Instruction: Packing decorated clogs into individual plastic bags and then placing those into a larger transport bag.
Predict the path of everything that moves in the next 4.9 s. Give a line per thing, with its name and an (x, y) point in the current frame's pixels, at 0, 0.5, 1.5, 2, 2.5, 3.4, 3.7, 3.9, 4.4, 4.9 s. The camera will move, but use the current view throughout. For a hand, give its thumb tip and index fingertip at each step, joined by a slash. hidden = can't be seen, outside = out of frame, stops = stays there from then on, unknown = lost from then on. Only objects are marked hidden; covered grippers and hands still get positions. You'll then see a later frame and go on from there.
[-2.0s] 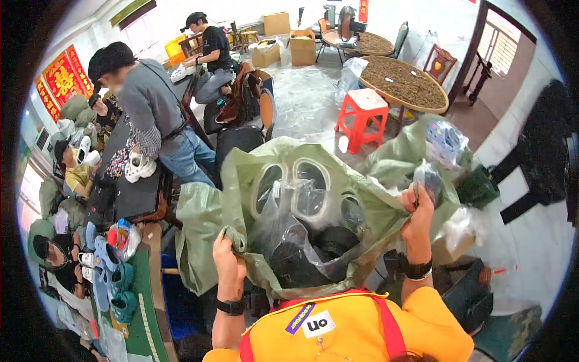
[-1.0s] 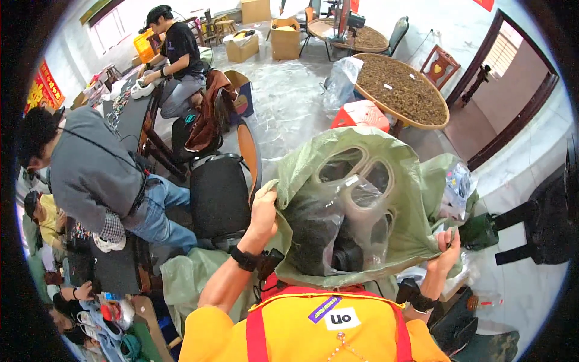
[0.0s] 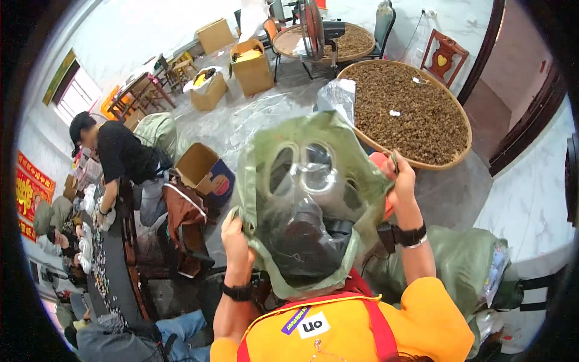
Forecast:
green woven sack filled with bagged clogs: (308, 204) (312, 97) (322, 118) (297, 149) hidden hidden hidden hidden hidden hidden
left hand: (239, 215)/(245, 207) (281, 131)/(285, 125) (304, 145)/(302, 144) (287, 302)/(283, 300) outside/(318, 360) outside outside outside outside unknown
right hand: (398, 151)/(395, 167) (364, 71)/(363, 80) (367, 95)/(378, 89) (258, 203)/(248, 195) (275, 336)/(269, 337) outside outside outside outside unknown

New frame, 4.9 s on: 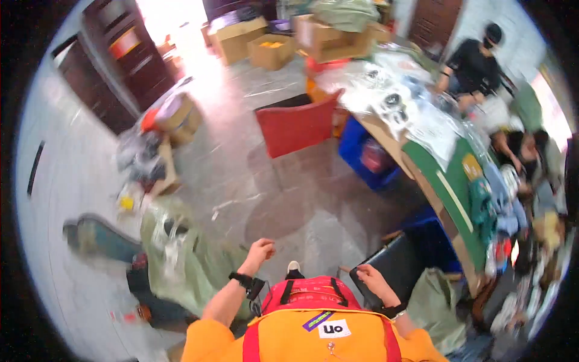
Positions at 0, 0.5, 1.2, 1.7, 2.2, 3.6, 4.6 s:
left hand: (272, 246)/(275, 244) (328, 218)/(330, 218) (337, 64)/(338, 66) (360, 35)/(361, 37) (382, 24)/(379, 23) (339, 2)/outside (364, 49)/(353, 41)
right hand: (358, 274)/(359, 269) (371, 287)/(372, 284) (390, 201)/(391, 200) (399, 183)/(400, 185) (422, 165)/(422, 167) (420, 154)/(420, 157) (409, 161)/(417, 167)

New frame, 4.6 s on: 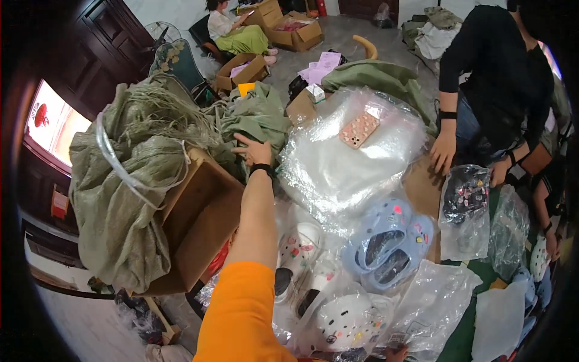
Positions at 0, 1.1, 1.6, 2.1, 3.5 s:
green woven transport sack: (256, 118) (288, 136) (213, 75) (60, 94) hidden
left hand: (266, 140)/(238, 135) (397, 131)/(406, 97) unknown

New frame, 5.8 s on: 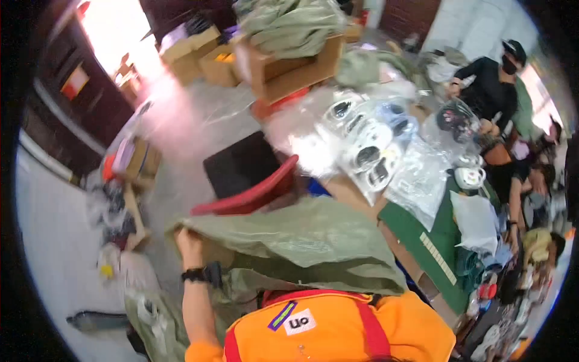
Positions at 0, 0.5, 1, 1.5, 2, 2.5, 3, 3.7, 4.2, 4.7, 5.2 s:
green woven transport sack: (299, 246) (255, 213) (252, 197) (251, 209) (254, 208) (257, 210) (258, 207) (268, 223) (268, 209) (274, 203) (269, 196)
left hand: (190, 219)/(193, 213) (189, 183)/(191, 179) (192, 192)/(184, 165) (181, 228)/(189, 210) (187, 228)/(186, 222) (193, 234)/(191, 220) (207, 206)/(208, 203) (207, 209)/(207, 208) (205, 198)/(200, 192) (303, 225)/(311, 216) (354, 156)/(339, 134)
right hand: (356, 218)/(355, 211) (301, 213)/(290, 187) (310, 146)/(309, 145) (302, 144)/(304, 141) (308, 162)/(308, 154) (325, 175)/(316, 164) (278, 224)/(280, 215) (281, 269)/(290, 266) (299, 202)/(301, 196) (334, 217)/(335, 207) (367, 203)/(365, 200)

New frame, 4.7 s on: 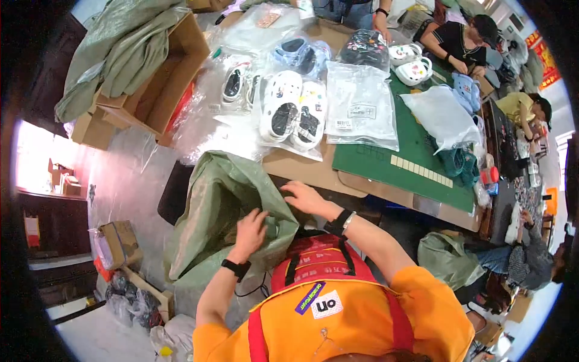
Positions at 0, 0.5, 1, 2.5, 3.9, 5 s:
green woven transport sack: (231, 217) (221, 215) (221, 215) (215, 211) (245, 216) (227, 228)
bagged white clogs with multicolored charms: (293, 110) (295, 108) (300, 115) (238, 254) (251, 211) hidden
left hand: (263, 226)/(265, 214) (272, 126)/(245, 113) (288, 137)/(271, 133) (233, 292)/(238, 281) (238, 226)/(239, 228) (193, 291)/(186, 285)
right hand: (287, 200)/(283, 188) (316, 162)/(314, 157) (319, 142)/(322, 142) (274, 240)/(255, 233) (284, 213)/(280, 214) (222, 162)/(219, 164)

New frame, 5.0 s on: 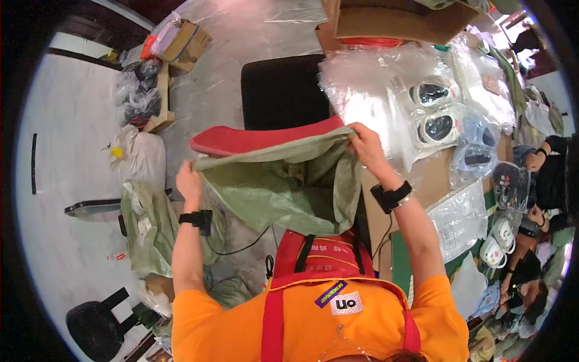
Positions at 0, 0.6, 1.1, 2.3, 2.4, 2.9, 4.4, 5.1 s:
green woven transport sack: (285, 181) (268, 157) (264, 164) (288, 154) (288, 154) (288, 154) (254, 161) (345, 134)
bagged white clogs with pink charms: (434, 110) (434, 110) (434, 110) (434, 110) (434, 110) (427, 107) (414, 144) (291, 228)
left hand: (192, 172)/(191, 160) (194, 122)/(191, 114) (190, 151)/(195, 137) (269, 182)/(273, 167) (288, 183)/(293, 169) (411, 119)/(385, 120) (387, 147)/(390, 143) (181, 237)/(198, 217)
right hand: (350, 134)/(345, 130) (335, 111)/(340, 116) (338, 118)/(344, 114) (372, 134)/(374, 125) (382, 134)/(384, 126) (425, 181)/(422, 176) (318, 256)/(306, 207) (298, 228)/(288, 208)

